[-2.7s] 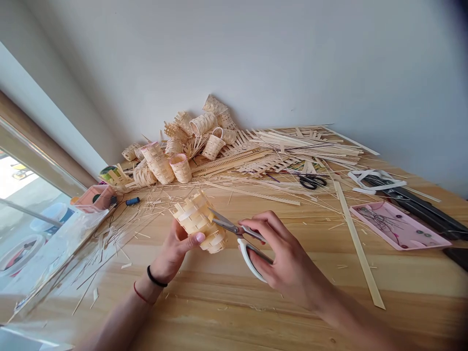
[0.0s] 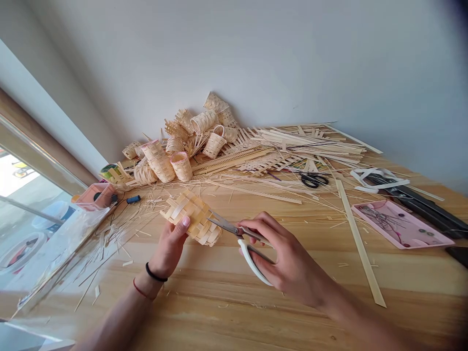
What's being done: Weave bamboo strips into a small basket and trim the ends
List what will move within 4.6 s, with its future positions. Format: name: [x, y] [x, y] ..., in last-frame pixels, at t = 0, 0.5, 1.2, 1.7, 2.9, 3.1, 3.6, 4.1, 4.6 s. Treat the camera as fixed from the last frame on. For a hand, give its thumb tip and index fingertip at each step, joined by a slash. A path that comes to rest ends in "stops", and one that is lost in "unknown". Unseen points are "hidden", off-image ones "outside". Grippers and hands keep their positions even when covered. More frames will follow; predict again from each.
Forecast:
small woven bamboo basket: [195, 217] [195, 214] [206, 228] [221, 238] [233, 231] [235, 232] [239, 235] [235, 230] [230, 224]
white-handled scissors: [245, 242] [245, 237] [252, 231] [270, 237] stops
left hand: [188, 215]/[192, 200] [187, 215]/[183, 197] [197, 233]/[197, 209] [208, 244]/[213, 209] [224, 243]/[226, 210] [224, 246]/[225, 209] [245, 290]/[217, 204] [243, 267]/[224, 203] [235, 258]/[212, 196]
right hand: [247, 244]/[236, 232] [247, 239]/[238, 225] [256, 231]/[248, 220] [247, 242]/[235, 213] [246, 239]/[240, 204] [248, 241]/[241, 204] [258, 218]/[242, 204] [250, 226]/[245, 198] [242, 261]/[241, 196]

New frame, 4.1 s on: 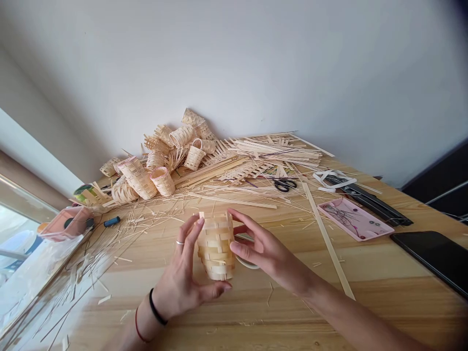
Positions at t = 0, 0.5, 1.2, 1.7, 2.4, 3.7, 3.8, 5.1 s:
small woven bamboo basket: [216, 247] [211, 240] [213, 232] [205, 233] [179, 219] [180, 228] [179, 229] [181, 225]
white-handled scissors: [246, 252] [246, 252] [246, 252] [246, 252] [236, 237] [228, 249] [229, 249] [234, 253]
left hand: [228, 285]/[202, 221] [218, 277]/[192, 213] [190, 236]/[188, 212] [196, 240]/[204, 218] [176, 231]/[185, 211] [183, 239]/[195, 222] [179, 237]/[196, 223] [188, 237]/[190, 216]
right hand: [229, 241]/[225, 210] [224, 280]/[221, 209] [229, 259]/[226, 202] [226, 258]/[223, 211] [236, 237]/[236, 227] [231, 251]/[223, 242] [233, 250]/[225, 240] [223, 260]/[230, 247]

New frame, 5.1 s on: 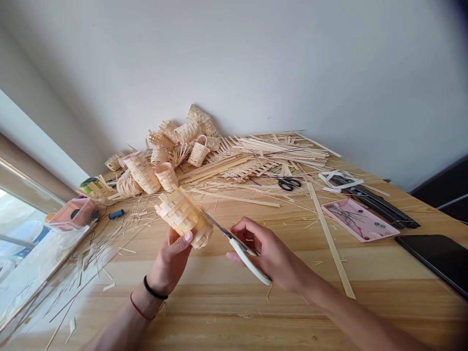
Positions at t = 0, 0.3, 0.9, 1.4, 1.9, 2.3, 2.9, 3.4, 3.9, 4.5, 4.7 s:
small woven bamboo basket: [185, 218] [185, 217] [188, 222] [190, 225] [190, 224] [189, 224] [188, 224] [191, 225] [196, 221] [199, 225] [200, 226]
white-handled scissors: [238, 246] [238, 246] [235, 244] [233, 243] [234, 243] [234, 243] [239, 238] [238, 236] [242, 233] [239, 236] [239, 236]
left hand: [191, 230]/[194, 210] [191, 230]/[197, 216] [192, 230]/[200, 218] [199, 231]/[199, 214] [198, 228]/[198, 216] [194, 226]/[195, 212] [189, 229]/[196, 213] [194, 228]/[194, 214] [211, 239]/[195, 211] stops
right hand: [225, 253]/[232, 241] [225, 256]/[235, 246] [231, 245]/[230, 234] [231, 244]/[229, 240] [231, 245]/[230, 243] [231, 244]/[231, 237] [233, 239]/[234, 230] [233, 237]/[234, 228] [233, 233]/[236, 225] [231, 236]/[234, 230] [232, 238]/[234, 230]

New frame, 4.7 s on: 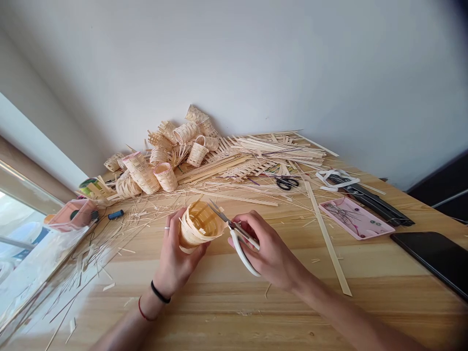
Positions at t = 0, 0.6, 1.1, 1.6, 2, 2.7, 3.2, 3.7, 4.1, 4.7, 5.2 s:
small woven bamboo basket: [200, 225] [202, 228] [202, 227] [200, 225] [200, 220] [206, 225] [205, 224] [206, 224] [205, 223] [209, 232] [208, 235]
white-handled scissors: [238, 235] [239, 238] [239, 236] [240, 235] [243, 232] [243, 233] [243, 232] [243, 233] [245, 233] [246, 236] [246, 239]
left hand: [207, 238]/[191, 209] [208, 241]/[194, 212] [208, 240]/[193, 210] [208, 240]/[181, 204] [206, 239]/[184, 212] [208, 247]/[196, 211] [208, 246]/[195, 208] [208, 246]/[194, 208] [207, 245]/[191, 208] [204, 256]/[201, 215] [202, 259]/[203, 218]

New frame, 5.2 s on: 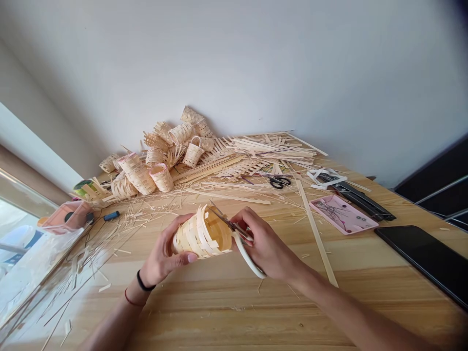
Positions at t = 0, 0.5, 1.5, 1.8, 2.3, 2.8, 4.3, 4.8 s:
small woven bamboo basket: [203, 233] [200, 232] [202, 241] [202, 240] [197, 236] [196, 239] [204, 262] [204, 256]
left hand: [196, 257]/[198, 217] [192, 253]/[198, 220] [183, 252]/[199, 227] [181, 249]/[198, 227] [176, 241]/[195, 225] [174, 237]/[195, 229] [185, 240]/[211, 244] [187, 238]/[206, 244]

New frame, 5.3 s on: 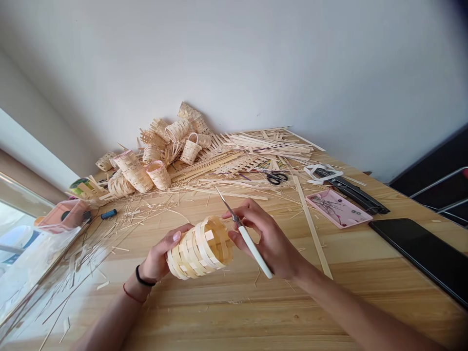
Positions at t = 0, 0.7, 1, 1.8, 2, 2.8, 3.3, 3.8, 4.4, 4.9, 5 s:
small woven bamboo basket: [200, 249] [199, 249] [198, 249] [214, 241] [213, 243] [212, 252] [212, 256] [200, 243] [199, 245] [200, 253] [200, 253]
white-handled scissors: [244, 233] [241, 238] [239, 239] [245, 230] [242, 231] [238, 241] [235, 243] [237, 237] [236, 239] stops
left hand: [181, 232]/[204, 235] [180, 232]/[202, 239] [180, 232]/[205, 235] [197, 242]/[209, 221] [221, 278]/[211, 223] [220, 281]/[216, 230] [221, 284]/[220, 234] [211, 268]/[200, 221] [208, 268]/[197, 216] [200, 271]/[192, 214] [200, 273]/[194, 221]
right hand: [228, 230]/[226, 225] [223, 238]/[215, 223] [224, 240]/[214, 224] [224, 231]/[226, 222] [224, 235]/[225, 223] [227, 238]/[222, 227] [228, 238]/[222, 229] [219, 237]/[224, 233] [224, 238]/[222, 231] [225, 243]/[220, 237] [225, 242]/[221, 237]

